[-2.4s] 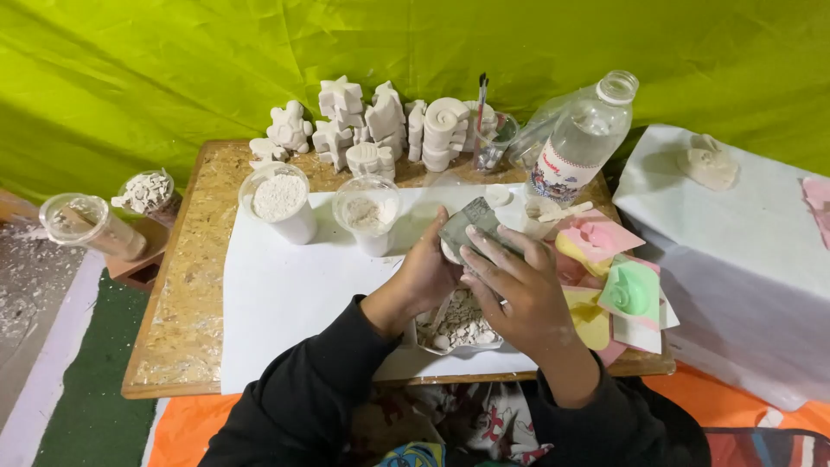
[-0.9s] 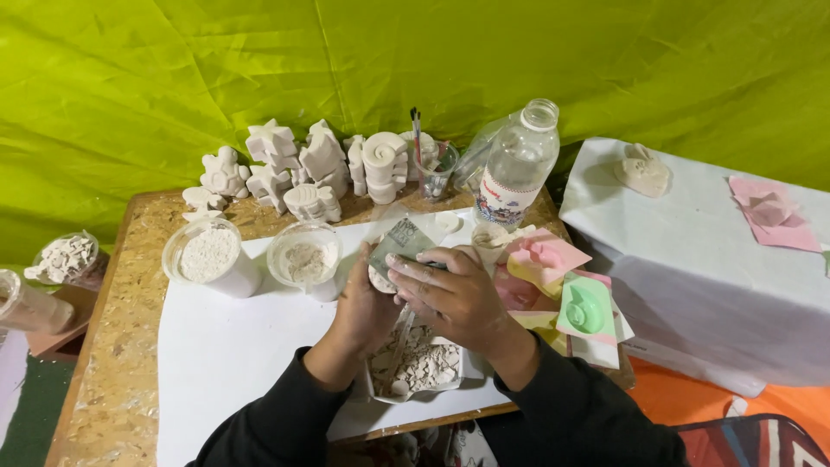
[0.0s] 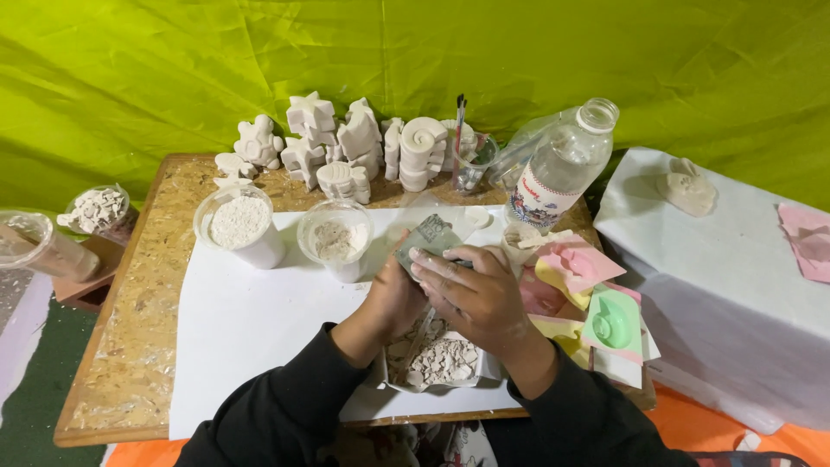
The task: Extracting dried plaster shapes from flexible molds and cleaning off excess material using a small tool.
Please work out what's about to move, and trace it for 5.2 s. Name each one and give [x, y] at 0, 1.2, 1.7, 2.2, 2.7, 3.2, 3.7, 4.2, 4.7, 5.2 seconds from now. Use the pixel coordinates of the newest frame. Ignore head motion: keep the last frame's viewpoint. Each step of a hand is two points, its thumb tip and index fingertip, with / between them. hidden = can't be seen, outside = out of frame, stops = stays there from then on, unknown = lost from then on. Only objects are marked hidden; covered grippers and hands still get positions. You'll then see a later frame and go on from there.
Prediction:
white plaster spiral shell: [415, 256] [404, 246] [408, 246] [427, 265] [425, 265] [411, 247] [438, 262] [421, 249] stops
gray sandpaper piece: [431, 243] [432, 238] [445, 233] [445, 233] [440, 231] [430, 243] [464, 220] [449, 238] [449, 231] [444, 236]
left hand: [444, 250]/[464, 245] [381, 214]/[425, 202] [386, 224]/[424, 209] [423, 235]/[446, 245] [407, 238]/[445, 259] [395, 217]/[428, 219] [418, 218]/[447, 227] [404, 216]/[445, 218] [384, 213]/[438, 215] [389, 225]/[431, 218]
right hand: [425, 281]/[409, 269] [425, 276]/[409, 266] [437, 265]/[423, 252] [441, 272]/[425, 257] [432, 273]/[419, 257] [431, 281]/[414, 268] [462, 253]/[446, 238] [443, 274]/[431, 265] [440, 270]/[429, 256] [439, 272]/[426, 259]

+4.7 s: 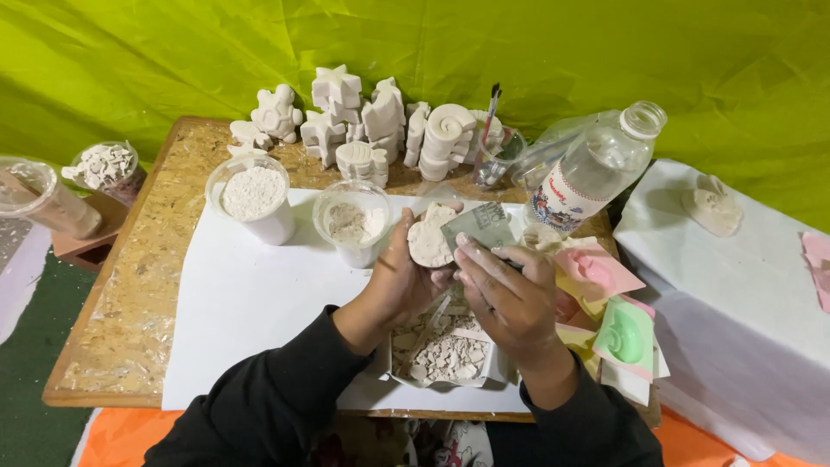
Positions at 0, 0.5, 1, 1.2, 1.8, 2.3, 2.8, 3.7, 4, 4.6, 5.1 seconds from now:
white plaster spiral shell: [432, 237] [435, 242] [432, 238] [444, 251] [442, 258] [439, 241] [446, 255] [456, 260] [440, 251] [431, 236] [433, 240]
gray sandpaper piece: [477, 230] [471, 235] [452, 240] [476, 227] [472, 234] [457, 245] [471, 231] [497, 227] [480, 234] [465, 235] [486, 229]
left hand: [409, 204]/[463, 212] [411, 217]/[453, 214] [416, 198]/[463, 210] [436, 222]/[456, 237] [442, 206]/[470, 224] [419, 199]/[462, 215] [425, 219]/[462, 232] [439, 219]/[477, 231] [413, 212]/[466, 223] [399, 207]/[456, 215] [392, 208]/[455, 204]
right hand: [464, 269]/[453, 253] [462, 271]/[450, 256] [445, 280]/[430, 267] [470, 263]/[454, 247] [462, 272]/[450, 257] [441, 285]/[428, 276] [463, 266]/[450, 250] [483, 269]/[471, 251] [469, 273]/[458, 260] [449, 276]/[436, 259] [474, 266]/[461, 249]

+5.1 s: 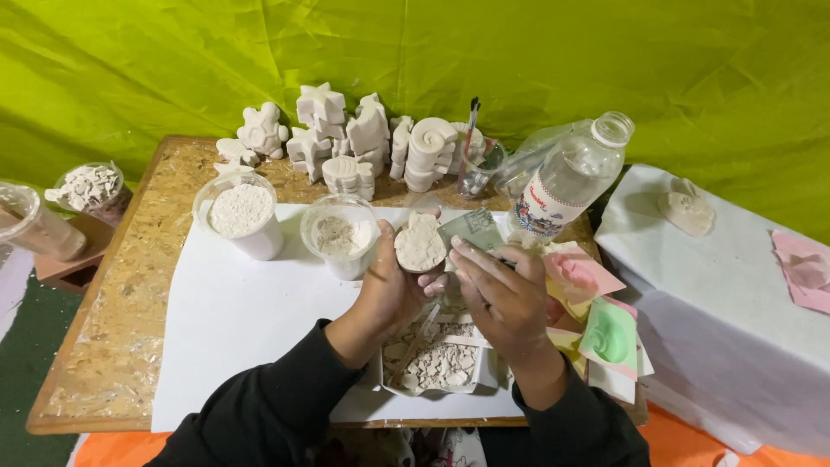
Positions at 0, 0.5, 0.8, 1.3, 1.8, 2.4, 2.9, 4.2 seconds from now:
white plaster spiral shell: [420, 245] [417, 244] [424, 257] [426, 249] [446, 277] [450, 278] [440, 265] [446, 246]
gray sandpaper piece: [471, 233] [449, 244] [461, 240] [446, 254] [485, 231] [492, 227] [488, 234] [488, 236]
left hand: [379, 215]/[441, 210] [382, 226]/[436, 231] [396, 229]/[435, 231] [402, 233]/[444, 252] [416, 238]/[457, 252] [413, 238]/[458, 250] [402, 229]/[459, 236] [424, 233]/[438, 201]
right hand: [460, 270]/[447, 253] [436, 289]/[424, 275] [447, 283]/[437, 266] [438, 294]/[433, 289] [474, 270]/[461, 253] [477, 265]/[468, 249] [477, 272]/[462, 256] [495, 257]/[490, 233]

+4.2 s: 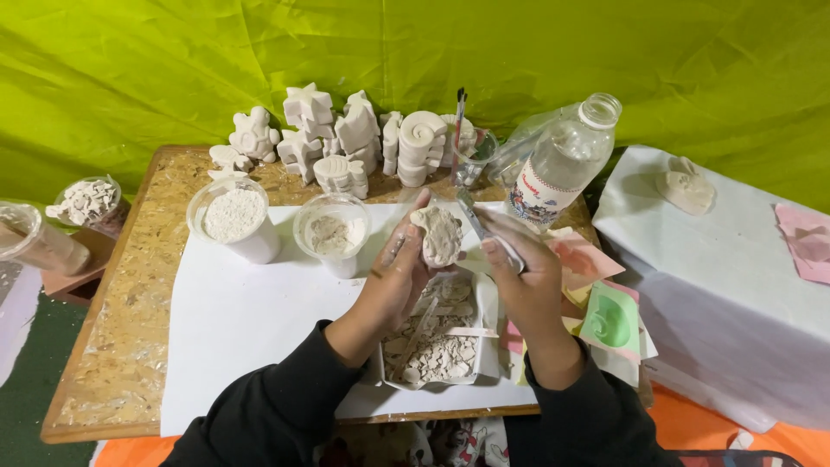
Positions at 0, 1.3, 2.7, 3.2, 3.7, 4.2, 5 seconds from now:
white plaster spiral shell: [438, 236] [441, 266] [418, 231] [415, 231] [417, 233] [425, 249] [438, 259]
gray sandpaper piece: [479, 223] [450, 224] [426, 253] [429, 246] [430, 249] [441, 231] [455, 223]
left hand: [414, 224]/[428, 191] [405, 237]/[459, 251] [368, 214]/[426, 192] [368, 214]/[428, 194] [372, 216]/[431, 205] [390, 212]/[441, 217] [403, 214]/[451, 223]
right hand: [486, 243]/[480, 220] [464, 249]/[443, 246] [441, 275]/[422, 274] [442, 271]/[426, 268] [443, 271]/[426, 268] [448, 257]/[436, 254] [466, 247]/[452, 242]

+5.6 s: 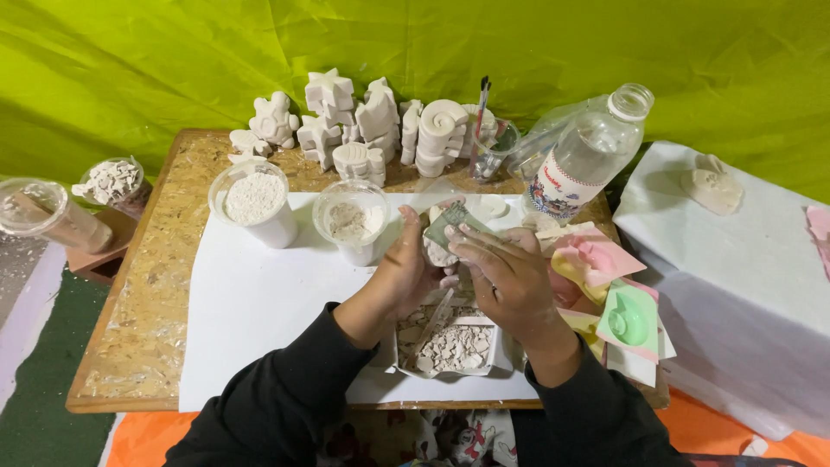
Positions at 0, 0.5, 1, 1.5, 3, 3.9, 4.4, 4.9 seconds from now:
white plaster spiral shell: [440, 243] [451, 253] [452, 250] [454, 250] [439, 238] [432, 221] [437, 231] [416, 220]
gray sandpaper piece: [453, 226] [458, 219] [458, 221] [463, 217] [460, 220] [445, 238] [528, 239] [504, 225]
left hand: [400, 198]/[444, 214] [404, 203]/[456, 210] [404, 210]/[463, 222] [411, 198]/[467, 218] [387, 204]/[456, 209] [383, 195]/[454, 193] [399, 193]/[453, 183] [408, 232]/[397, 170]
right hand: [463, 251]/[449, 247] [465, 248]/[443, 237] [466, 243]/[443, 237] [471, 238]/[444, 231] [472, 246]/[444, 240] [457, 262]/[439, 258] [565, 238]/[556, 235] [539, 221]/[535, 215]

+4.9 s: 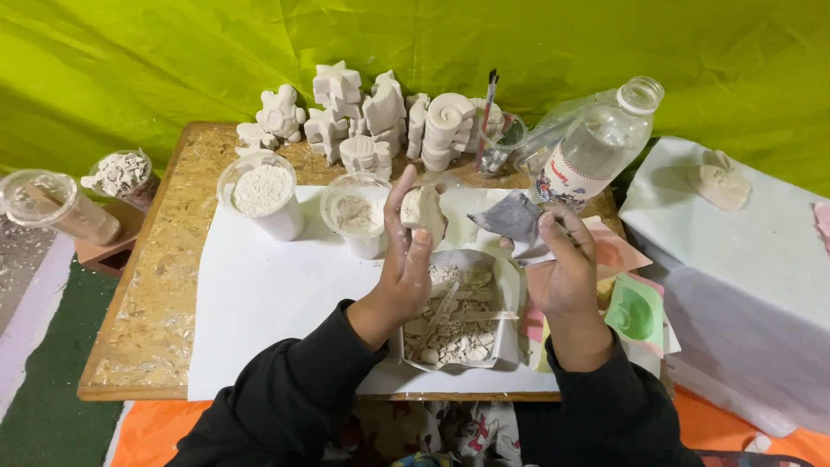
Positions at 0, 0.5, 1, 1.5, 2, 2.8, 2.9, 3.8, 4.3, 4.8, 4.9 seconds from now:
white plaster spiral shell: [423, 214] [468, 224] [477, 230] [480, 233] [485, 230] [481, 229] [479, 226] [536, 207] [527, 208] stops
gray sandpaper piece: [511, 219] [476, 302] stops
left hand: [415, 226]/[404, 164] [476, 243]/[452, 184] [486, 259]/[468, 187] [485, 256]/[473, 198] [488, 266]/[479, 193] [494, 266]/[472, 194] [492, 263]/[472, 192] [472, 234]/[455, 242] [468, 226]/[436, 242] [457, 215]/[441, 201] [452, 212]/[446, 181]
right hand: [545, 216]/[542, 210] [516, 236]/[486, 205] [496, 238]/[496, 195] [497, 247]/[497, 202] [513, 230]/[507, 201] [554, 217]/[512, 193] [544, 214]/[520, 194] [543, 201]/[558, 181] [534, 204]/[549, 183] [537, 204]/[539, 178] [535, 209]/[535, 176]

